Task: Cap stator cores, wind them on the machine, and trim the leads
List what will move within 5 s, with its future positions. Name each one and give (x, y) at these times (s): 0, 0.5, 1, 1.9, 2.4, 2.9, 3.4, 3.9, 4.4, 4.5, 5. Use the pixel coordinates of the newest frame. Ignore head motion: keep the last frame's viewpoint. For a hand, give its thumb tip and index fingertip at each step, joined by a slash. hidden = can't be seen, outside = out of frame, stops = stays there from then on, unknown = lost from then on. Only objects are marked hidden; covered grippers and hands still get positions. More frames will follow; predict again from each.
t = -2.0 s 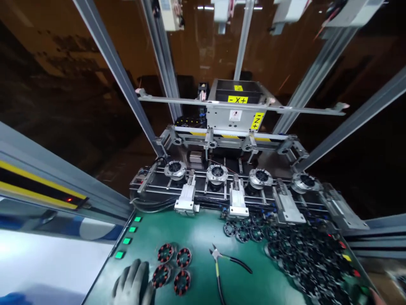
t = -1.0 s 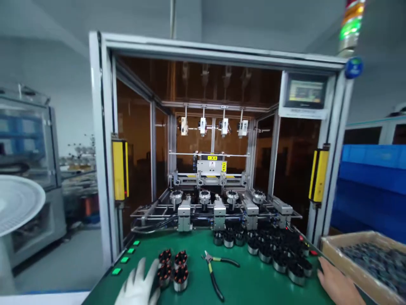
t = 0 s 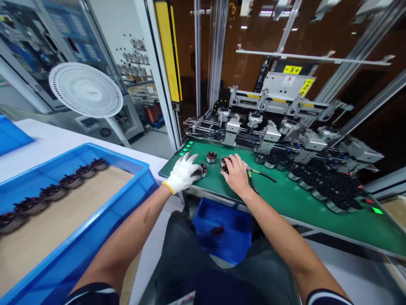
copper-wound stator core: (202, 170) (199, 169) (202, 170) (195, 171) (195, 170) stops
copper-wound stator core: (211, 158) (211, 158) (211, 158) (211, 158) (212, 164) (208, 170) stops
copper-wound stator core: (225, 160) (225, 160) (225, 160) (225, 160) (225, 160) (225, 160) (225, 160) (229, 165) (223, 170) stops
copper-wound stator core: (226, 169) (231, 168) (231, 168) (233, 169) (236, 164) (234, 165) (245, 167) stops
left hand: (200, 175)/(201, 170) (195, 176)/(195, 176) (200, 175)/(200, 172) (206, 163)/(200, 162) (214, 169)/(211, 165) (211, 174)/(209, 168) (224, 167)/(218, 163) (230, 174)/(228, 168) (226, 175)/(225, 169) (234, 170)/(233, 161) (244, 184)/(240, 183)
right hand: (220, 170)/(220, 161) (197, 169)/(198, 174) (202, 179)/(205, 182) (225, 166)/(225, 165) (210, 175)/(212, 175) (230, 174)/(229, 170) (241, 169)/(240, 167) (224, 172)/(227, 174) (242, 186)/(243, 184) (249, 179)/(249, 179) (242, 170)/(244, 176)

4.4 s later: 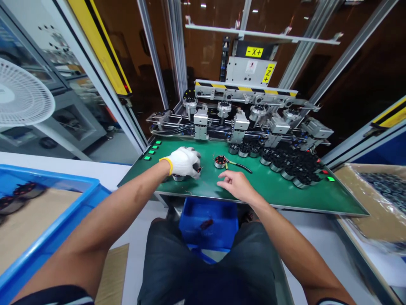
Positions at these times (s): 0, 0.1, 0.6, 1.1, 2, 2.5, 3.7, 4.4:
copper-wound stator core: (220, 162) (220, 162) (220, 162) (222, 164) (224, 216) (200, 231) (149, 221) (159, 217)
cutting pliers with green-black handles: (234, 166) (234, 166) (234, 166) (234, 166) (234, 166) (234, 166) (232, 169) (210, 245)
left hand: (200, 173)/(198, 167) (207, 166)/(206, 157) (219, 180)/(216, 179) (220, 170)/(220, 163) (223, 234)/(224, 190) (198, 245)/(183, 198) (164, 230)/(123, 197) (172, 227)/(141, 192)
right hand: (218, 181)/(219, 179) (223, 173)/(224, 173) (217, 165)/(219, 170) (221, 174)/(223, 176) (228, 212)/(207, 203) (224, 243)/(220, 237) (230, 173)/(233, 165) (220, 289)/(203, 244)

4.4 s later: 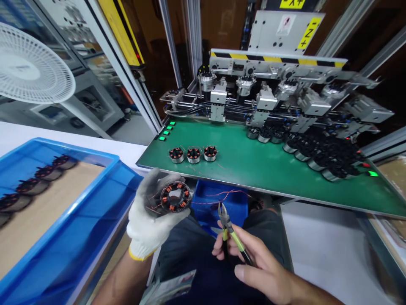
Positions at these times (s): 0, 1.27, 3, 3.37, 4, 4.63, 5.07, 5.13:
copper-wound stator core: (176, 154) (176, 154) (176, 154) (176, 154) (176, 154) (173, 155) (188, 210) (190, 213)
copper-wound stator core: (175, 197) (191, 214) outside outside hidden hidden hidden hidden
cutting pliers with green-black handles: (230, 231) (173, 248) hidden hidden hidden (253, 159) (251, 163) (251, 163)
left hand: (188, 207)/(157, 170) (196, 234)/(196, 193) outside outside outside (175, 164)/(172, 138) (184, 224)/(159, 190) (185, 228)/(160, 191)
right hand: (237, 272)/(219, 227) (212, 258)/(163, 227) unknown

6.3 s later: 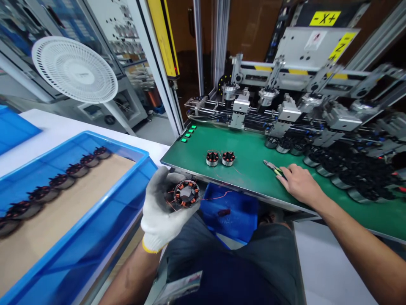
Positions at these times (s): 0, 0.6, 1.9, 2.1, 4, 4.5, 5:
copper-wound stator core: (186, 194) (199, 195) (210, 219) (211, 219) outside outside outside
cutting pliers with green-black handles: (278, 171) (250, 233) (229, 216) (215, 250) hidden hidden hidden
left hand: (198, 203)/(166, 168) (206, 208)/(181, 168) (203, 233)/(217, 189) (212, 236)/(218, 188) (33, 235)/(1, 211) outside (88, 217)/(68, 202)
right hand: (276, 172)/(277, 170) (253, 271)/(234, 249) (236, 239)/(210, 212) (237, 274)/(201, 249) unknown

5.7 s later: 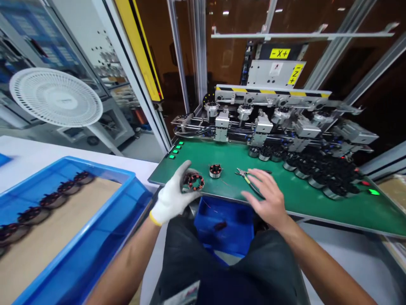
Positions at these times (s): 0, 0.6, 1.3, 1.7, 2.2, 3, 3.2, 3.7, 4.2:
copper-wound stator core: (193, 182) (207, 226) (177, 209) (163, 210) (176, 210) (191, 221) (198, 227) (199, 236) (191, 234)
cutting pliers with green-black handles: (249, 179) (249, 179) (249, 179) (252, 179) (226, 246) (243, 207) (220, 208) (202, 225) (202, 257)
left hand: (198, 190)/(189, 162) (204, 238)/(191, 207) (192, 214)/(152, 187) (181, 215)/(134, 191) (191, 216)/(152, 188) (196, 237)/(187, 187) (195, 244)/(195, 192) (194, 250)/(198, 200) (193, 251)/(187, 199)
right hand: (241, 190)/(242, 178) (231, 241)/(222, 240) (243, 190)/(248, 173) (254, 182)/(253, 178) (239, 293)/(222, 242) (250, 234)/(233, 203) (232, 238)/(210, 199) (219, 251)/(190, 214) outside/(199, 288)

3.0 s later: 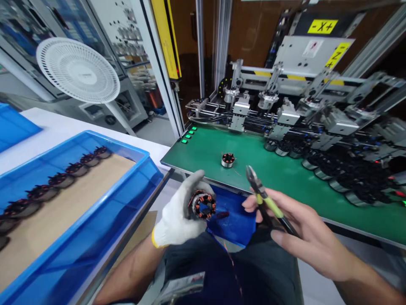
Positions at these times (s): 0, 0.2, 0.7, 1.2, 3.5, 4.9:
copper-wound stator core: (203, 206) (208, 214) (204, 223) (195, 219) hidden hidden
copper-wound stator core: (228, 160) (228, 160) (228, 160) (228, 160) (228, 160) (233, 214)
cutting pliers with green-black handles: (263, 199) (239, 197) (218, 211) (219, 243) (269, 169) (274, 169)
left hand: (206, 222)/(202, 172) (203, 228)/(209, 178) (202, 234)/(211, 187) (202, 234)/(201, 183) (92, 212)/(70, 187) (224, 222)/(231, 194)
right hand: (267, 227)/(250, 194) (247, 228)/(227, 186) (233, 239)/(204, 198) (247, 303)/(210, 270) (269, 175)/(271, 169) (246, 227)/(242, 228)

